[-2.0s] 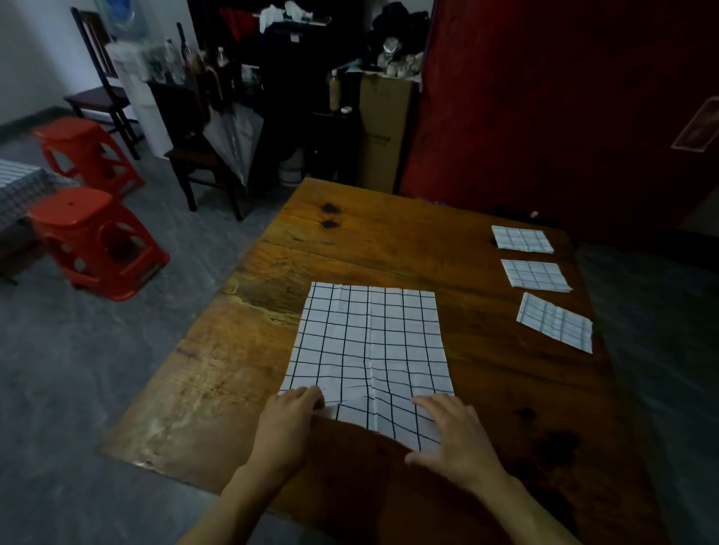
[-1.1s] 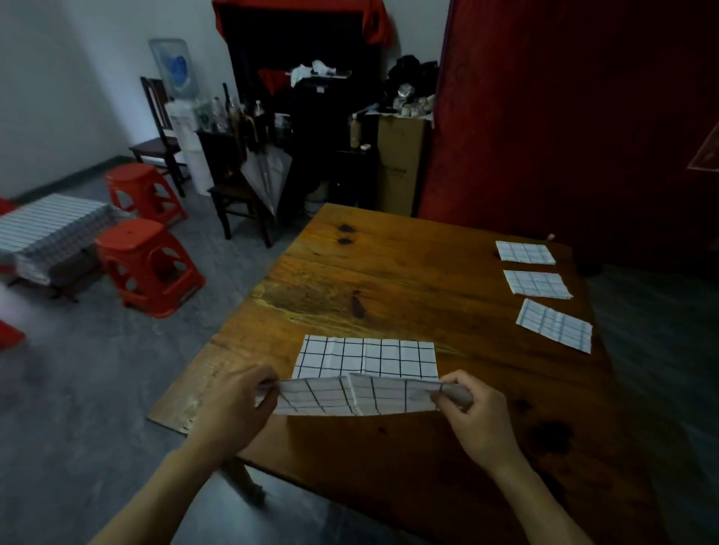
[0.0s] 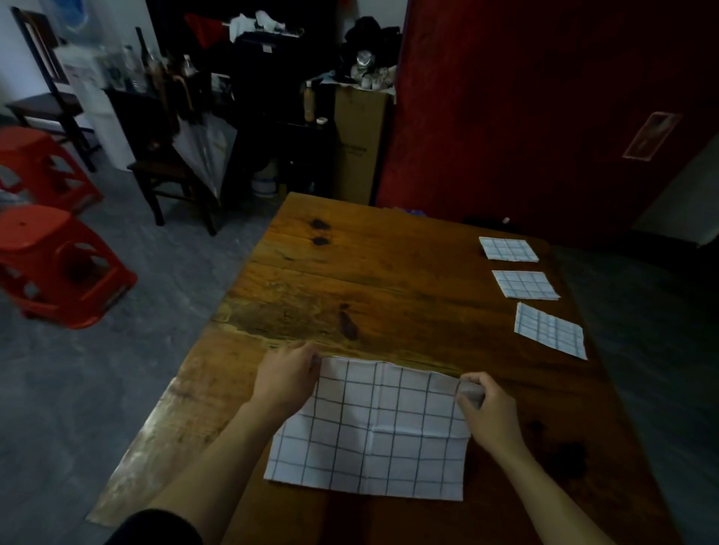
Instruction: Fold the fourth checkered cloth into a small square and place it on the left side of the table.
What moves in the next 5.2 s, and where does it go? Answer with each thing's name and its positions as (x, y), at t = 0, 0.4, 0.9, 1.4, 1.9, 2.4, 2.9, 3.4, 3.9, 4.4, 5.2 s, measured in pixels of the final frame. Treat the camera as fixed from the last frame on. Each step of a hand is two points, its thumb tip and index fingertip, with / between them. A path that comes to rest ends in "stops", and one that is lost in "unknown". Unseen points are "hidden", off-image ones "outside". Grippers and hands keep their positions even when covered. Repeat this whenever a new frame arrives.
white checkered cloth: (371, 427) (374, 426) (367, 421) (365, 429) (365, 429) (365, 430) (365, 430) (366, 427) (394, 410) (412, 432) (440, 474)
left hand: (316, 362)/(315, 364) (334, 403)/(336, 375) (366, 464)/(366, 419) (351, 488)/(353, 434) (314, 485)/(316, 443) (282, 491)/(292, 446) (277, 486)/(287, 473) (295, 473)/(295, 464) (371, 445)/(370, 434) (354, 416)/(357, 415) (359, 432)/(344, 442)
right hand: (459, 396)/(459, 380) (433, 406)/(440, 378) (373, 465)/(372, 416) (393, 487)/(397, 430) (430, 493)/(429, 439) (454, 490)/(434, 436) (388, 474)/(390, 437) (368, 484)/(381, 438) (372, 444)/(367, 434) (454, 432)/(452, 424) (505, 419)/(503, 419)

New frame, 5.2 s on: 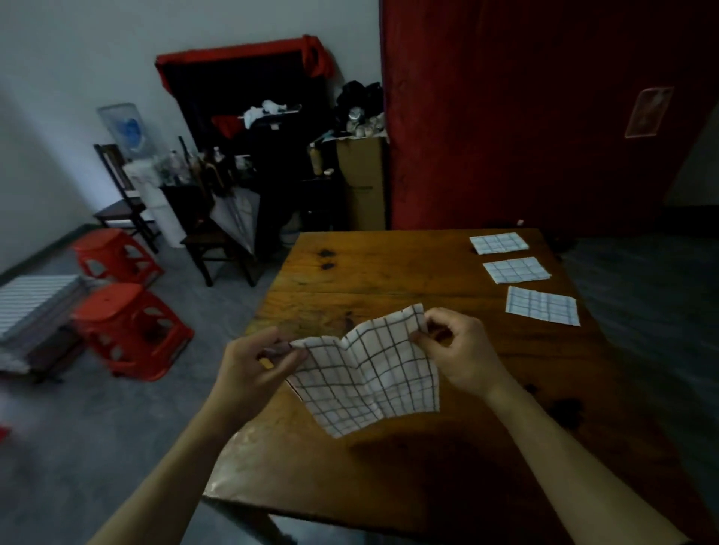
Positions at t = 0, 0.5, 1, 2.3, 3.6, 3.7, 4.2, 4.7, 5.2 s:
white checkered cloth: (365, 373) (317, 381) (293, 380) (315, 412) (317, 416) (316, 415) (315, 421) (307, 404) (315, 399)
left hand: (305, 348)/(296, 356) (281, 311)/(266, 321) (280, 330)/(276, 330) (308, 405)/(314, 370) (311, 405)/(315, 376) (304, 399)/(310, 377) (300, 396)/(307, 371) (317, 367)/(323, 364) (305, 375)/(298, 376)
right hand: (412, 333)/(410, 334) (367, 320)/(363, 311) (346, 346)/(343, 342) (324, 404)/(334, 375) (325, 405)/(333, 378) (334, 398)/(344, 375) (354, 397)/(355, 381) (322, 360)/(321, 359) (353, 385)/(354, 387)

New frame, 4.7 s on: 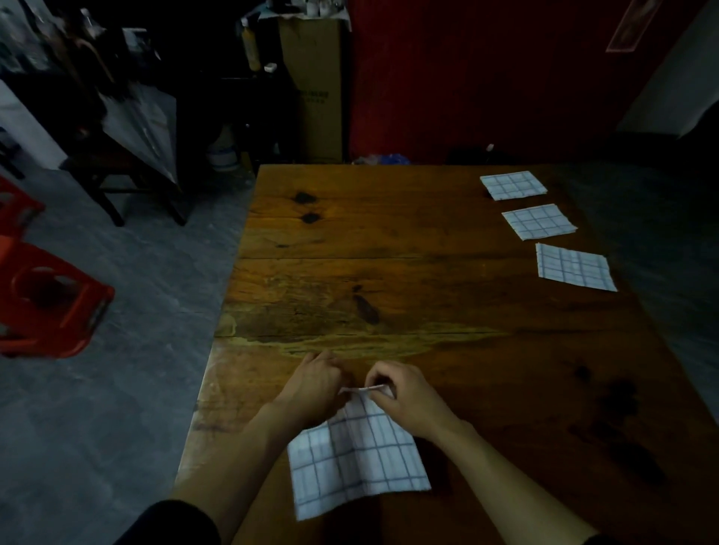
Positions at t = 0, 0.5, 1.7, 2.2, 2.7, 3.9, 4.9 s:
white checkered cloth: (357, 452) (360, 436) (374, 452) (369, 452) (371, 452) (374, 454) (387, 349)
left hand: (351, 388)/(355, 379) (336, 400)/(328, 405) (303, 432)/(319, 426) (351, 448)/(362, 416) (341, 457)/(347, 418) (337, 451)/(352, 402) (338, 337)/(336, 331)
right hand: (369, 388)/(368, 389) (409, 410)/(412, 414) (438, 436)/(407, 418) (380, 445)/(374, 401) (398, 450)/(396, 405) (380, 414)/(380, 415) (430, 340)/(432, 339)

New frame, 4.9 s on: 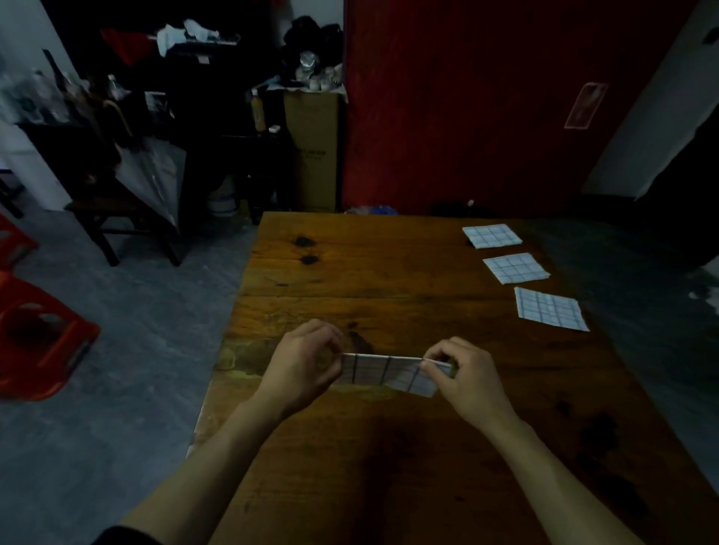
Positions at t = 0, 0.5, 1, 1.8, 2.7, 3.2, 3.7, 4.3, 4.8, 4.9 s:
white checkered cloth: (385, 373) (464, 408) outside outside outside outside outside outside (713, 322) (696, 329)
left hand: (341, 362)/(341, 355) (416, 384)/(413, 378) (646, 530)/(663, 527) outside outside outside outside outside outside (707, 350)/(718, 347)
right hand: (423, 365)/(425, 364) (523, 417)/(524, 417) outside outside outside outside outside outside (679, 295)/(681, 292) (664, 300)/(669, 299)

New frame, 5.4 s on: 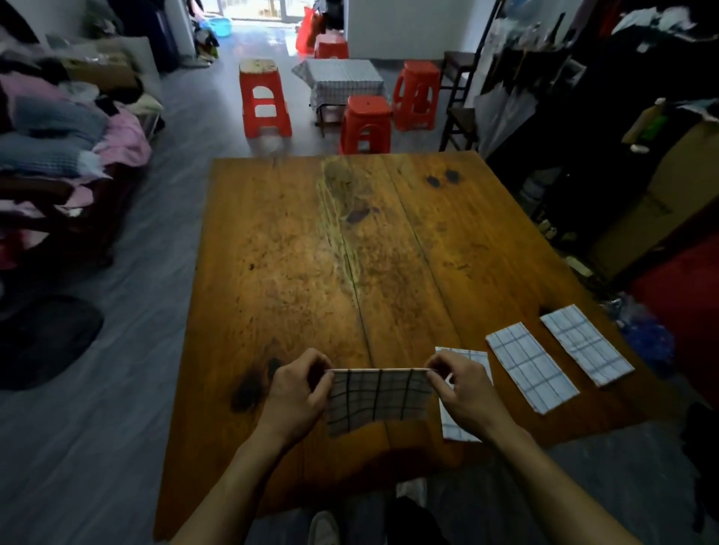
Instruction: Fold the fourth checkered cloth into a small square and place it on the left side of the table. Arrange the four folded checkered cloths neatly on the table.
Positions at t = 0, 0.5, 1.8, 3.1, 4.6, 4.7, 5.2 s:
white checkered cloth: (377, 397) (386, 370) (366, 380) (355, 372) stops
left hand: (332, 370)/(330, 373) (351, 340)/(347, 324) (362, 391)/(353, 359) (356, 420)/(355, 381) (465, 430)/(453, 404) (464, 432)/(451, 410) (478, 404)/(463, 380)
right hand: (427, 375)/(425, 375) (430, 362)/(428, 354) (388, 395)/(387, 378) (378, 402)/(376, 390) (491, 429)/(475, 384) (487, 429)/(471, 385) (504, 398)/(500, 361)

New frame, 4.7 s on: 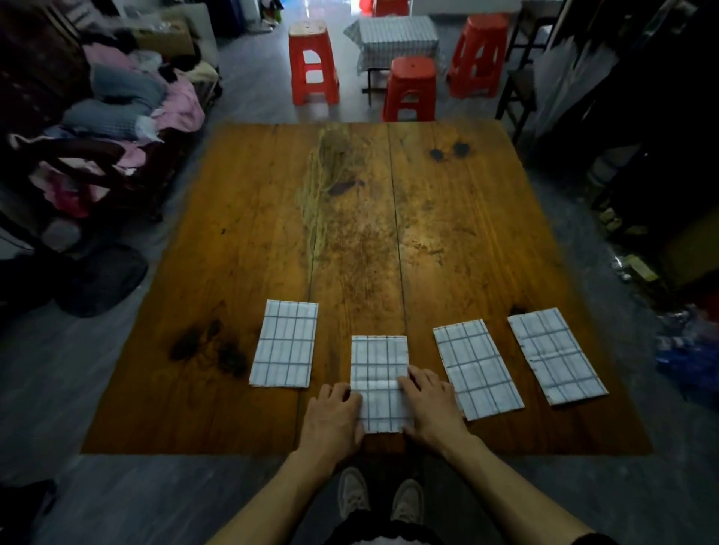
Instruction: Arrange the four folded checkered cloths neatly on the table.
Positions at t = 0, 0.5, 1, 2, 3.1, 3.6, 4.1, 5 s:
white checkered cloth: (477, 369) (477, 369) (475, 367) (475, 360) (478, 358) (478, 358) (478, 358) (473, 336)
white checkered cloth: (556, 355) (556, 355) (556, 355) (556, 355) (549, 351) (546, 335) stops
left hand: (367, 420)/(364, 397) (389, 396)/(384, 368) (475, 408)/(457, 367) (473, 382)/(463, 349) (514, 381)/(506, 350) (507, 402)/(497, 363) (490, 401)/(482, 370) (475, 380)/(471, 351)
right hand: (399, 422)/(396, 375) (424, 395)/(432, 356) (487, 410)/(487, 359) (515, 375)/(512, 345) (564, 395)/(555, 351) (544, 372)/(546, 334) (508, 391)/(507, 344) (499, 372)/(495, 341)

